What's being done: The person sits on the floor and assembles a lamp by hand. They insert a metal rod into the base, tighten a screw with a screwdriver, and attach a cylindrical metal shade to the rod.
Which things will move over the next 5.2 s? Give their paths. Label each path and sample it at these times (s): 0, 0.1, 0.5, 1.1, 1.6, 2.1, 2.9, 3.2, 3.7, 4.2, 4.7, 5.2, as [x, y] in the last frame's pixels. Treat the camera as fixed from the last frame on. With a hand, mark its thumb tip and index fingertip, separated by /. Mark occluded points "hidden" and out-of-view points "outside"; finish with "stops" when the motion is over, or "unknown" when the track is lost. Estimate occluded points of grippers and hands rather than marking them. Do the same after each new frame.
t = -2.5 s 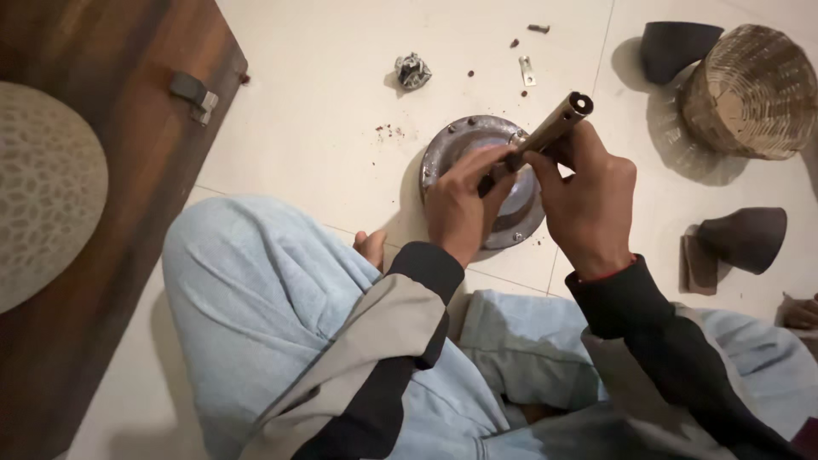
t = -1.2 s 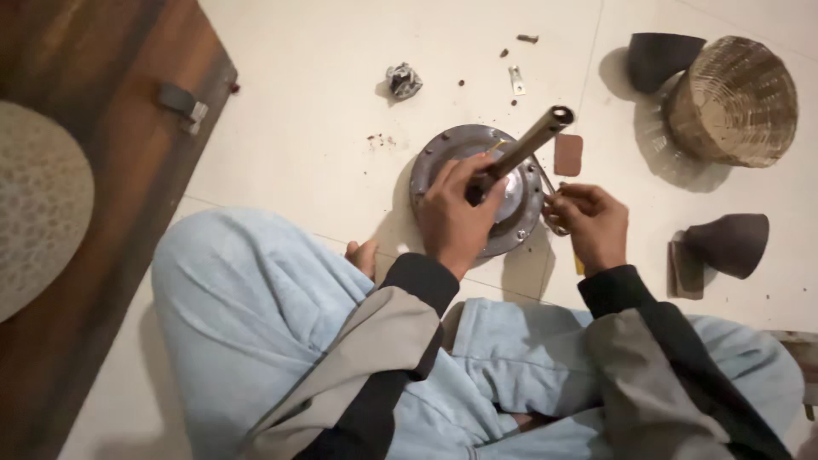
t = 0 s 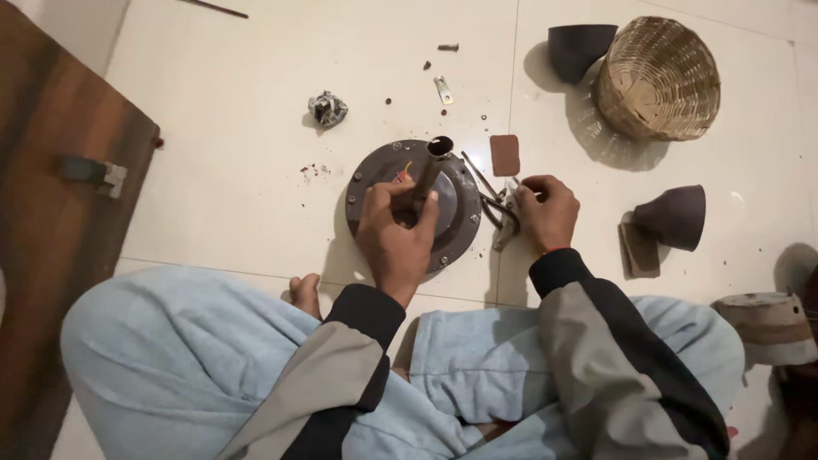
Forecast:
hollow metal rod: [428, 174] [430, 173] [430, 165] [429, 158] [434, 154] [437, 152] [441, 167] [446, 164] [449, 164] [438, 167] [457, 164] [444, 164]
small metal screw: [516, 181] [520, 187] [530, 186] [441, 197] [430, 198] stops
left hand: [433, 195]/[411, 189] [435, 194]/[411, 187] [437, 190]/[419, 174] [428, 188]/[418, 165] [418, 189]/[419, 169] [422, 191]/[421, 163] stops
right hand: [520, 186]/[524, 181] [522, 180]/[525, 179] [546, 171]/[536, 179] [455, 210]/[450, 201] [445, 212]/[441, 204] [437, 210]/[439, 203] [436, 205]/[438, 198] [441, 220]/[430, 201] [441, 206]/[439, 203] [448, 214]/[441, 200] [442, 212]/[441, 203] [436, 211]/[436, 201]

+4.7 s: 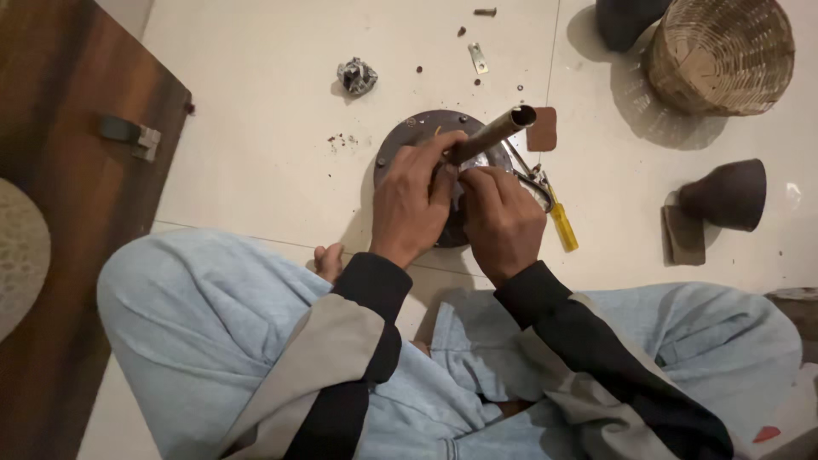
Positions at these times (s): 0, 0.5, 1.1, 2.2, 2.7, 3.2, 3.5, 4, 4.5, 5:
hollow metal rod: [488, 137] [475, 137] [481, 130] [481, 143] [479, 151] [485, 145] [481, 141] [475, 147] [480, 145] [476, 159]
left hand: [449, 167]/[460, 134] [447, 167]/[455, 135] [455, 167]/[456, 135] [462, 175]/[449, 149] [459, 170]/[460, 143] stops
right hand: [470, 188]/[469, 178] [463, 187]/[464, 177] [465, 187]/[474, 173] [477, 181]/[481, 167] [482, 179]/[483, 165] [479, 179]/[479, 166] [478, 181]/[480, 166] [479, 182]/[484, 167] stops

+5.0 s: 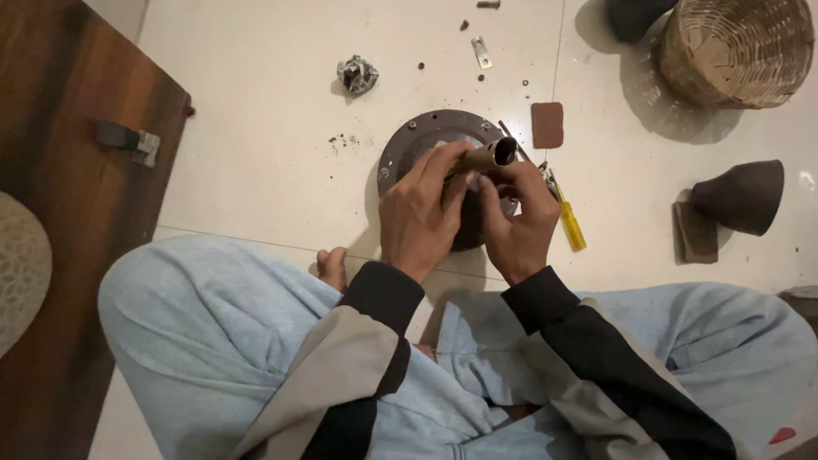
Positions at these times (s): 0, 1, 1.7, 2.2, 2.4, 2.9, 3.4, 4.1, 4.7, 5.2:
hollow metal rod: [481, 158] [469, 146] [478, 135] [482, 137] [476, 143] [490, 132] [481, 131] [483, 133] stops

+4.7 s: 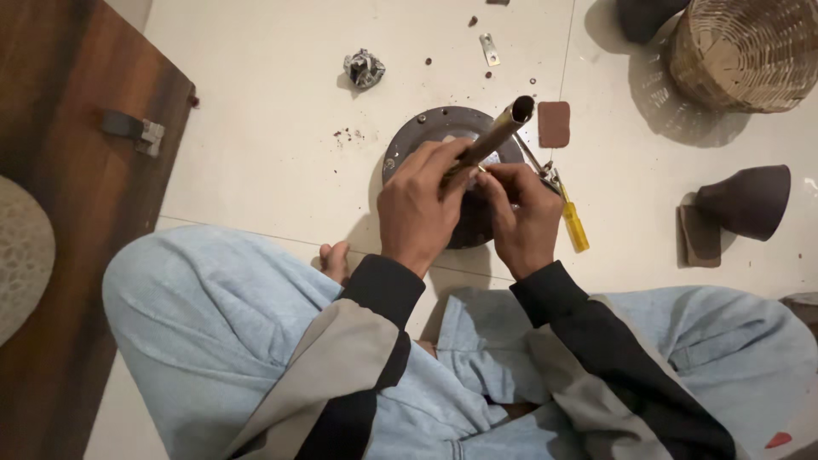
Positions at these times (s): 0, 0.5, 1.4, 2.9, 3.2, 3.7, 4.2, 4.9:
left hand: [468, 169]/[467, 143] [467, 169]/[465, 141] [466, 167]/[463, 142] [491, 184]/[468, 143] [486, 179]/[467, 144] [486, 177]/[466, 143] stops
right hand: [484, 176]/[490, 170] [481, 176]/[492, 170] [484, 170]/[495, 172] [502, 153]/[492, 203] [500, 156]/[488, 198] [497, 173]/[489, 167] [500, 170]/[492, 170] [502, 163]/[491, 170]

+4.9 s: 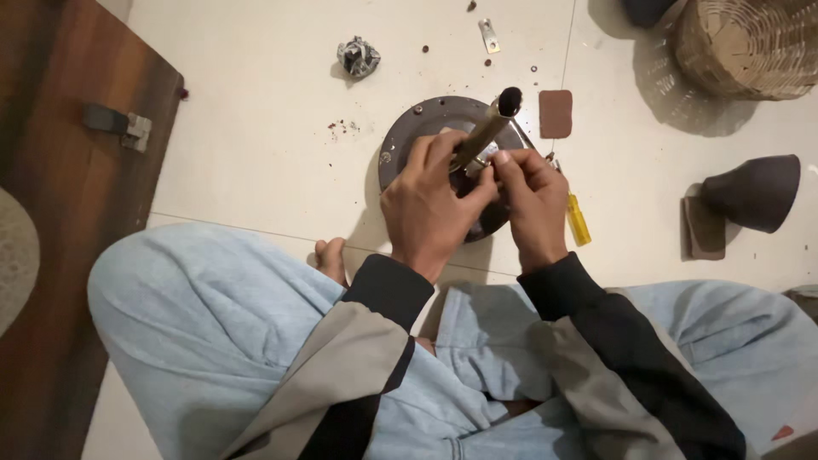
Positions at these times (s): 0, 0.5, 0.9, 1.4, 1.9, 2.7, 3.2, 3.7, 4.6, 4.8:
right hand: [502, 155]/[491, 162] [498, 167]/[496, 158] [498, 160]/[492, 160] [503, 147]/[501, 174] [521, 148]/[499, 163] [493, 165]/[497, 161] [494, 159]/[495, 159] [491, 164]/[502, 153] stops

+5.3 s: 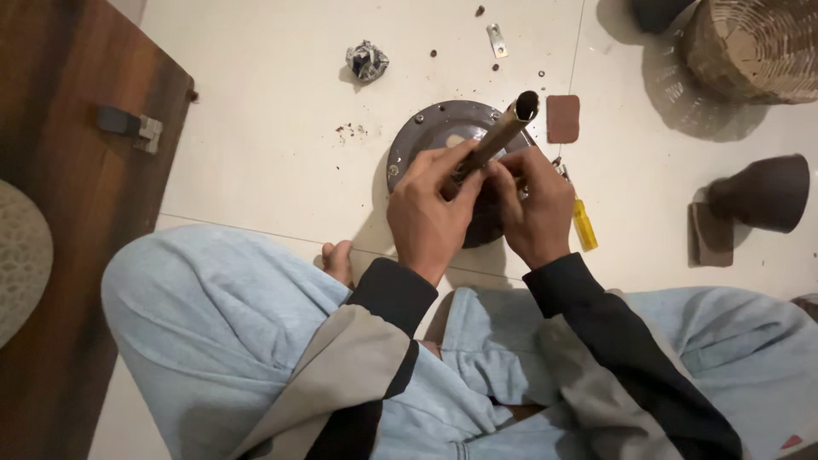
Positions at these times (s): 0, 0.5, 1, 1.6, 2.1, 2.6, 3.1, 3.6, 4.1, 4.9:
hollow metal rod: [496, 138] [492, 141] [482, 143] [483, 141] [486, 137] [493, 130] [482, 133] stops
left hand: [483, 171]/[473, 141] [491, 176]/[474, 140] [484, 174]/[471, 134] [481, 176]/[468, 136] [482, 173]/[470, 136] [483, 173]/[469, 129] [477, 168]/[462, 137] [473, 168]/[465, 132] [472, 170]/[469, 137] [469, 169]/[460, 124]
right hand: [495, 164]/[502, 169] [507, 172]/[499, 169] [496, 172]/[492, 160] [491, 174]/[489, 165] [494, 170]/[493, 160] [495, 168]/[493, 163] [487, 172]/[484, 152] [479, 177]/[476, 158] [477, 179]/[487, 140] [477, 180]/[484, 144]

